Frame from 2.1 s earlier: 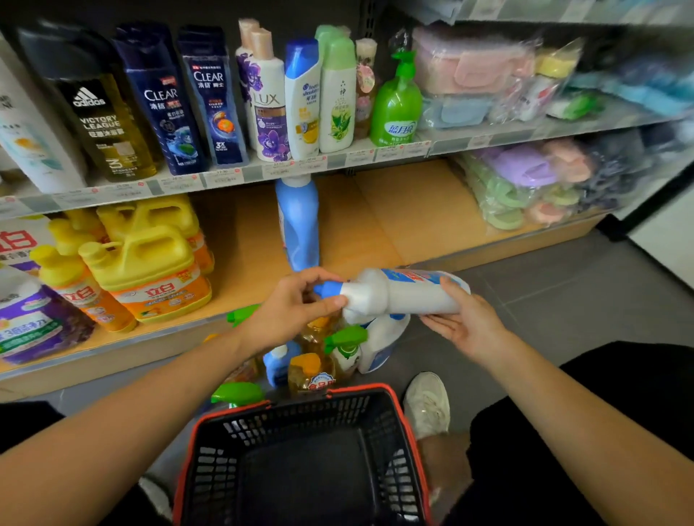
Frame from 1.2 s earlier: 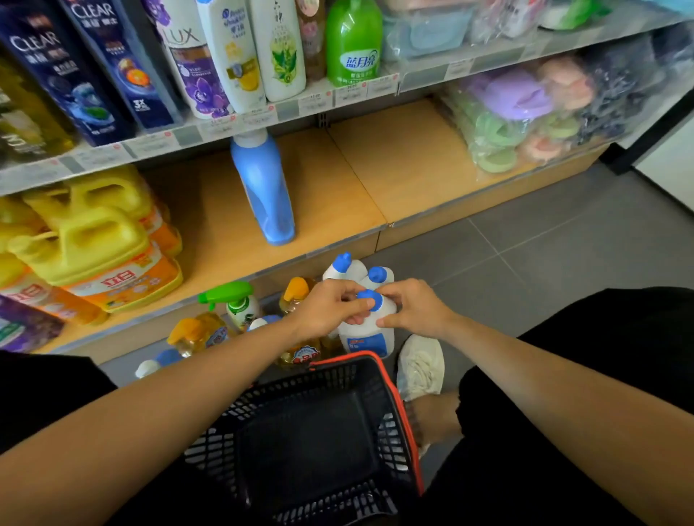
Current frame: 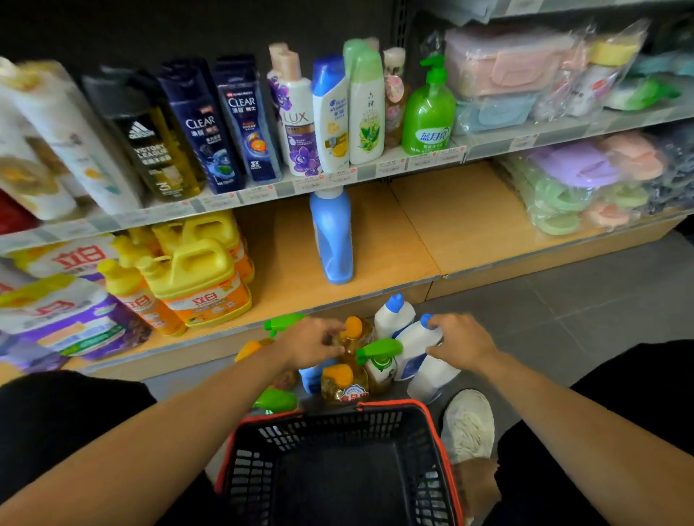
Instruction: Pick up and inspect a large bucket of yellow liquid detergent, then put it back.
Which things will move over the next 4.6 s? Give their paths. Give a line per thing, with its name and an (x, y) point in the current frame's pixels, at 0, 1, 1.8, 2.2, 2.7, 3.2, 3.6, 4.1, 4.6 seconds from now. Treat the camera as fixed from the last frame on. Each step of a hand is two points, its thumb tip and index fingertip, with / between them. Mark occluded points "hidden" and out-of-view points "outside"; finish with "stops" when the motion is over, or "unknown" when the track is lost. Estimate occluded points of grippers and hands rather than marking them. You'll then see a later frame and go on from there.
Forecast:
large yellow detergent jug with orange label: (198, 285) (204, 289) (232, 278) (246, 273) (265, 270) (266, 270) (261, 267) (262, 256) (265, 261)
left hand: (343, 351)/(346, 329) (166, 286)/(170, 262) (186, 210)/(212, 200) (224, 215)/(221, 206) (233, 226)/(238, 228) (223, 228)/(221, 195) (209, 214)/(237, 203) (222, 211)/(198, 182) (219, 210)/(233, 194)
right hand: (426, 350)/(428, 323) (200, 285)/(191, 244) (239, 224)/(238, 219) (245, 226)/(247, 221) (245, 239)/(250, 228) (260, 225)/(263, 218) (269, 215)/(262, 207) (253, 215)/(261, 204) (267, 212)/(267, 199)

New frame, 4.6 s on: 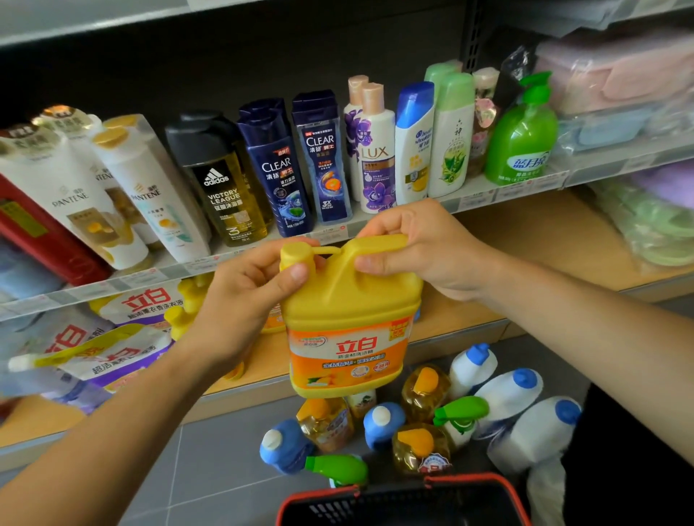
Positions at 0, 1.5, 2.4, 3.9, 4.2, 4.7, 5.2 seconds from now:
large yellow detergent jug with orange label: (350, 320) (351, 285) (334, 315) (341, 378) (344, 370) (363, 404) (340, 374)
left hand: (305, 267)/(317, 245) (274, 297)/(294, 297) (263, 397)/(237, 306) (337, 420)/(303, 337) (347, 426)/(302, 336) (363, 444)/(335, 356) (354, 416)/(308, 334)
right hand: (357, 266)/(354, 249) (429, 249)/(427, 259) (442, 297)/(418, 284) (386, 381)/(394, 284) (376, 390)/(371, 309) (355, 384)/(363, 359) (379, 371)/(360, 323)

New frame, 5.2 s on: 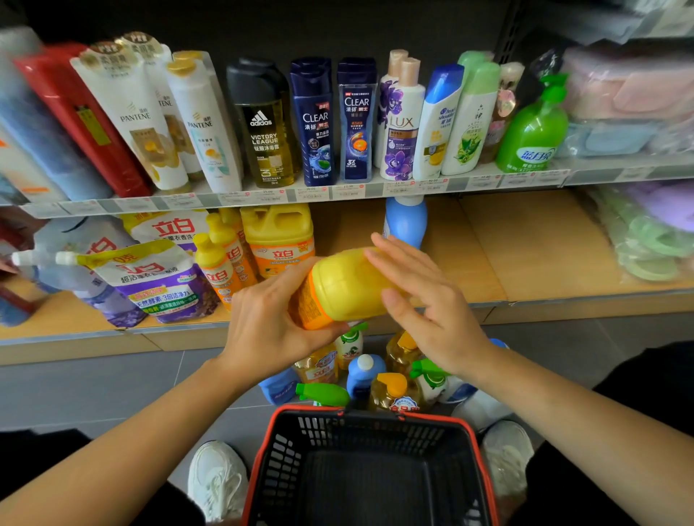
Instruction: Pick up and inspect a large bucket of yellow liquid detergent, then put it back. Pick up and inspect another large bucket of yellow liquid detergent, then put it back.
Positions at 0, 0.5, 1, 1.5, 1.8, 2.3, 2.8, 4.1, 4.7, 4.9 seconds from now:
large yellow detergent jug with orange label: (345, 290) (334, 287) (311, 282) (289, 279) (293, 290) (312, 284) (347, 252) (339, 239) stops
large yellow detergent jug with orange label: (280, 239) (280, 239) (280, 239) (280, 239) (280, 239) (280, 239) (280, 239) (270, 221) stops
left hand: (351, 323)/(323, 257) (339, 312)/(307, 249) (303, 276)/(285, 248) (257, 270)/(264, 262) (265, 282)/(273, 274) (291, 313)/(289, 303) (303, 290)/(299, 278) (286, 232)/(277, 240) (296, 262)/(291, 226) (296, 274)/(291, 235)
right hand: (378, 289)/(368, 252) (387, 280)/(395, 251) (371, 322)/(359, 302) (353, 331)/(342, 312) (340, 350)/(330, 326) (367, 280)/(364, 260) (354, 241)/(359, 218) (349, 261)/(364, 248) (352, 262)/(363, 233) (352, 268)/(362, 239)

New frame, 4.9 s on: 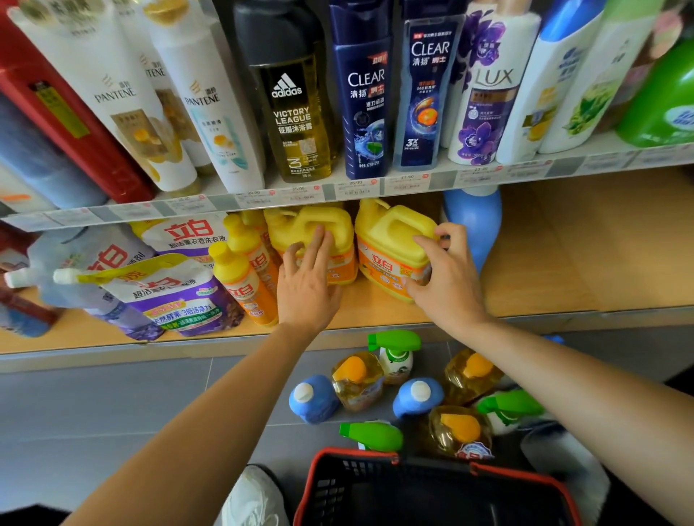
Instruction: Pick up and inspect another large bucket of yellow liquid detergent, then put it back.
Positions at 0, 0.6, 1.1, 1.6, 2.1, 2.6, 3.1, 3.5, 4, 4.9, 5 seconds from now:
large yellow detergent jug with orange label: (395, 249) (407, 253) (449, 256) stops
large yellow detergent jug with orange label: (316, 245) (323, 288) hidden hidden hidden hidden hidden hidden hidden hidden hidden
left hand: (334, 285)/(326, 237) (309, 267)/(313, 276) (331, 241)/(345, 248) (316, 247)/(310, 244) (393, 273)/(387, 243) (411, 317)/(414, 306) (422, 303)/(432, 311) (395, 283)/(409, 260) (408, 299)/(404, 260) (412, 301)/(397, 279) (416, 301)/(393, 285)
right hand: (406, 281)/(418, 242) (404, 296)/(407, 254) (363, 326)/(396, 247) (417, 340)/(423, 278) (433, 314)/(433, 247) (425, 331)/(428, 304) (445, 333)/(443, 296) (469, 305)/(465, 275) (473, 309)/(467, 275) (447, 311)/(455, 280) (452, 318)/(455, 289)

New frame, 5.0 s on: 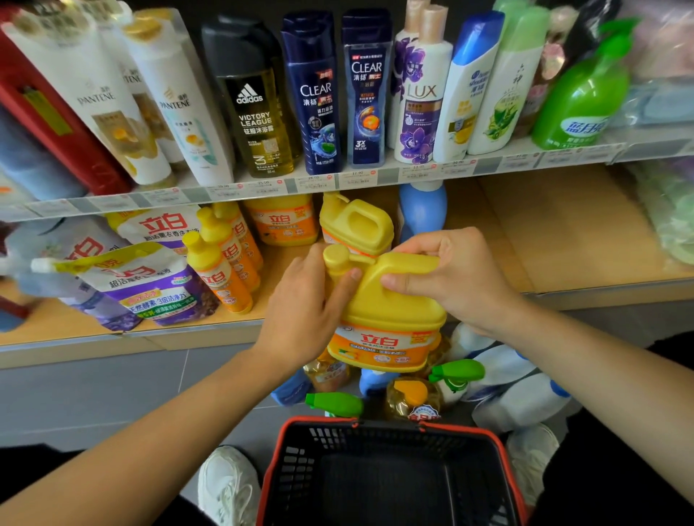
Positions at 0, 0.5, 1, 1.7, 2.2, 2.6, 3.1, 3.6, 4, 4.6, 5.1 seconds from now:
large yellow detergent jug with orange label: (384, 311) (383, 329) (387, 314) (389, 332) (403, 275) (391, 237) (359, 251) (361, 271) (375, 271) (387, 279) (379, 297)
left hand: (356, 271)/(343, 262) (351, 276)/(372, 264) (356, 279)/(348, 268) (359, 269)/(367, 279) (348, 301)/(344, 267) (352, 289)/(352, 261) (342, 299)/(310, 234) (351, 323)/(324, 234) (346, 302)/(323, 240) (313, 275)/(325, 268) (331, 287)/(326, 286)
right hand: (381, 281)/(386, 260) (411, 279)/(398, 259) (382, 286)/(385, 260) (383, 296)/(382, 269) (445, 225)/(441, 211) (486, 187)/(498, 210) (434, 238)/(425, 232) (395, 287)/(394, 221) (416, 266)/(432, 186) (445, 253)/(437, 237) (427, 278)/(426, 269)

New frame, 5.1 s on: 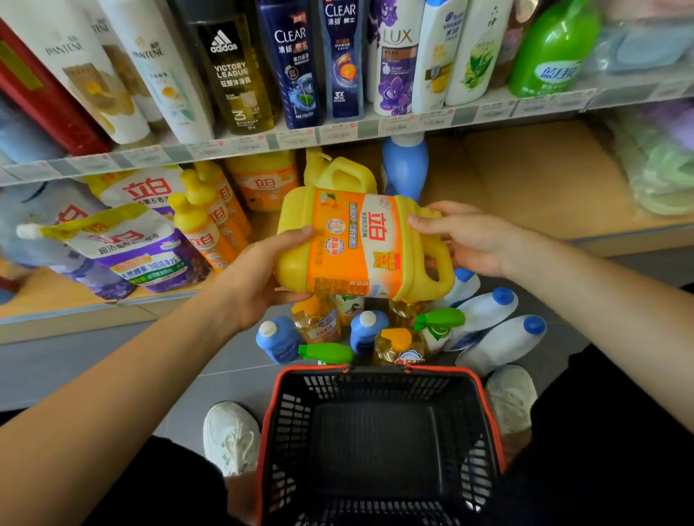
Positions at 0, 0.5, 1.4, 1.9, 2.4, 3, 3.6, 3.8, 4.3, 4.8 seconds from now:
large yellow detergent jug with orange label: (362, 245) (342, 234) (375, 260) (377, 257) (372, 243) (374, 235) (389, 226) (397, 218) (340, 227) (333, 214)
left hand: (315, 233)/(311, 237) (335, 249)/(303, 181) (380, 273)/(399, 229) (372, 268)/(374, 235) (346, 230)/(345, 209) (316, 223)/(323, 197) (345, 260)/(353, 266) (351, 265)/(354, 272) (329, 235)/(300, 221) (336, 225)/(318, 189)
right hand: (406, 225)/(406, 219) (390, 250)/(389, 216) (369, 295)/(367, 218) (370, 293)/(372, 215) (378, 283)/(385, 202) (385, 271)/(397, 191) (417, 204)/(418, 176) (428, 190)/(429, 169) (392, 240)/(397, 206) (339, 250)/(343, 198)

